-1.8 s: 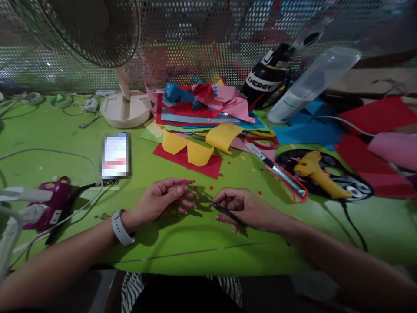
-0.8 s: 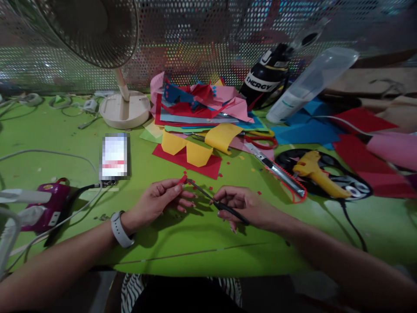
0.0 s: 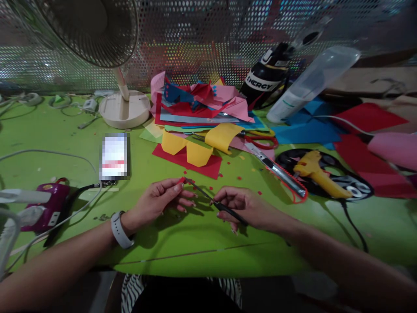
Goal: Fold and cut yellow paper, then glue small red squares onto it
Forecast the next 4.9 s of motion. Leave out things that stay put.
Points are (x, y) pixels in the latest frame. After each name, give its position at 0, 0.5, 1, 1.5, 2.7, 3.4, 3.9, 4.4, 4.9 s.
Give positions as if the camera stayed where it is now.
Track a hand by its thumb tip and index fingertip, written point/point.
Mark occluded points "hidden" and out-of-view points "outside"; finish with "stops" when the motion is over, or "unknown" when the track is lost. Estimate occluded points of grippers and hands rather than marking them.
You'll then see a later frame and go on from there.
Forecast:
black-handled scissors: (216, 203) (214, 207) (214, 207) (215, 199) (214, 204) (213, 207) (212, 206) (245, 165) (262, 174)
narrow red paper strip: (182, 182) (182, 184) (182, 184) (183, 182) (182, 184) (182, 186) (181, 187) (166, 188) (168, 201)
left hand: (184, 187)/(191, 184) (186, 189)/(193, 184) (186, 189)/(193, 184) (185, 188)/(189, 188) (185, 189)/(192, 185) (187, 189)/(193, 187) (186, 189)/(191, 188) (179, 172)/(182, 178) (189, 185)/(191, 189)
right hand: (214, 221)/(215, 206) (213, 226)/(213, 209) (212, 224)/(213, 209) (213, 216)/(216, 203) (213, 219)/(213, 207) (211, 225)/(211, 211) (211, 222)/(211, 210) (244, 183)/(238, 168) (262, 179)/(259, 174)

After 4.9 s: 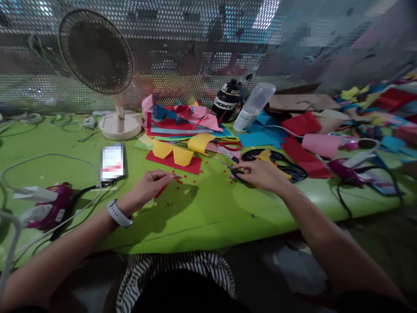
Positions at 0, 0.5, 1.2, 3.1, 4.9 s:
narrow red paper strip: (161, 190) (199, 182) (216, 147) hidden hidden
yellow paper glasses cutout: (173, 152) (173, 152) (188, 151) hidden (180, 170)
yellow hot glue gun: (267, 158) (267, 158) (267, 158) (273, 157) (183, 171)
left hand: (176, 175)/(179, 180) (208, 168)/(208, 170) (194, 139)/(196, 135) unknown
right hand: (233, 173)/(232, 171) (211, 184)/(207, 183) (212, 148)/(215, 151) (271, 164)/(276, 158) (179, 182)/(176, 182)

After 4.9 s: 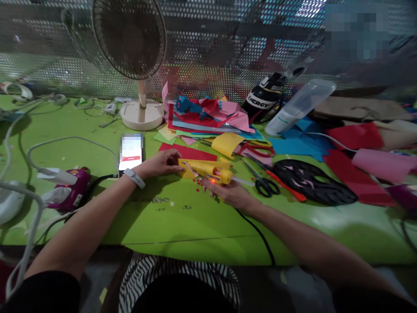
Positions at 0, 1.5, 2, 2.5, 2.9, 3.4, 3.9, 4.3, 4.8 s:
yellow paper glasses cutout: (202, 169) (202, 170) (202, 170) (202, 169) (197, 168) (202, 163) (201, 159) (198, 151) (196, 144)
yellow hot glue gun: (212, 171) hidden hidden hidden (216, 172) (322, 164) (326, 174) (319, 179) (330, 179)
left hand: (185, 171)/(179, 163) (185, 173)/(181, 165) (185, 173)/(180, 165) (184, 173)/(180, 165) (185, 172)/(181, 165) (184, 168)/(179, 160) (185, 164)/(177, 155) (184, 159)/(175, 152) (181, 153)/(172, 146)

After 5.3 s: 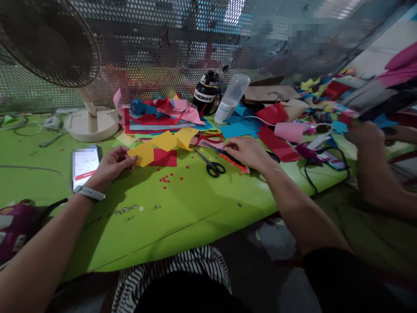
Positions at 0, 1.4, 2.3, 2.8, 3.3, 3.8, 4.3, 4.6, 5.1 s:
yellow paper glasses cutout: (152, 147) (145, 143) (149, 147) (150, 149) (151, 147) (149, 147) (148, 148) (153, 152) (162, 164)
metal tweezers: hidden (191, 137) (214, 142) (202, 139) (182, 152) (173, 155) (172, 155) (175, 153) (174, 157)
curled yellow paper sheet: (186, 137) (186, 137) (186, 143) (175, 141) stops
left hand: (140, 160)/(131, 154) (135, 158)/(126, 153) (139, 162)/(129, 155) (141, 163)/(131, 156) (139, 161)/(130, 156) (139, 161)/(130, 157) (139, 161)/(130, 157) (145, 165)/(138, 161) (153, 174)/(145, 168)
right hand: (226, 148)/(224, 149) (197, 141)/(194, 138) (204, 147)/(207, 149) (191, 138)/(194, 144) (171, 157)/(173, 157) (163, 159)/(162, 159) (163, 159)/(163, 160) (168, 155)/(168, 156) (168, 160)/(165, 159)

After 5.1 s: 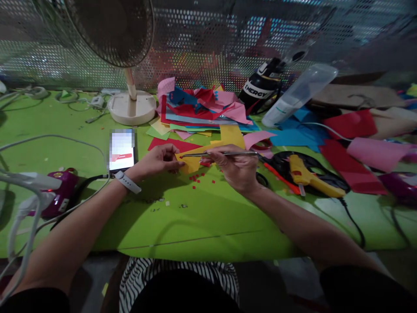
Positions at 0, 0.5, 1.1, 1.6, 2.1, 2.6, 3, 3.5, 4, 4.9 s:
yellow paper glasses cutout: (197, 158) (197, 161) (199, 161) (201, 164) (201, 164) (201, 164) (201, 159) (202, 149) (204, 148) (202, 154)
metal tweezers: (218, 154) (218, 157) (220, 150) (218, 151) (218, 150) (219, 150) (218, 149) (218, 148) (218, 148) (226, 147)
right hand: (210, 156)/(206, 154) (207, 160)/(203, 157) (213, 151)/(213, 151) (215, 145)/(212, 150) (216, 144)/(213, 151) (216, 144)/(213, 151) (217, 142)/(214, 149) (218, 139)/(212, 147) (217, 140)/(213, 147) (228, 136)/(220, 146)

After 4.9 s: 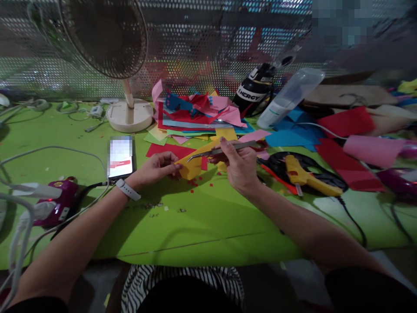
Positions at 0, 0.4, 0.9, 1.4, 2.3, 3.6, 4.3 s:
yellow paper glasses cutout: (199, 159) (200, 161) (198, 171) (199, 171) (200, 170) (187, 152) (185, 151)
metal tweezers: (222, 150) (220, 151) (213, 157) (213, 157) (219, 153) (223, 206) (223, 206)
left hand: (183, 167)/(177, 167) (183, 170)/(178, 167) (185, 176)/(178, 171) (185, 177)/(178, 172) (185, 175)/(178, 172) (170, 168)/(165, 156) (169, 165)/(164, 154)
right hand: (222, 141)/(215, 150) (218, 142)/(214, 151) (209, 151)/(207, 157) (210, 152)/(207, 158) (219, 145)/(213, 151) (265, 183)/(250, 173) (304, 181)/(302, 171)

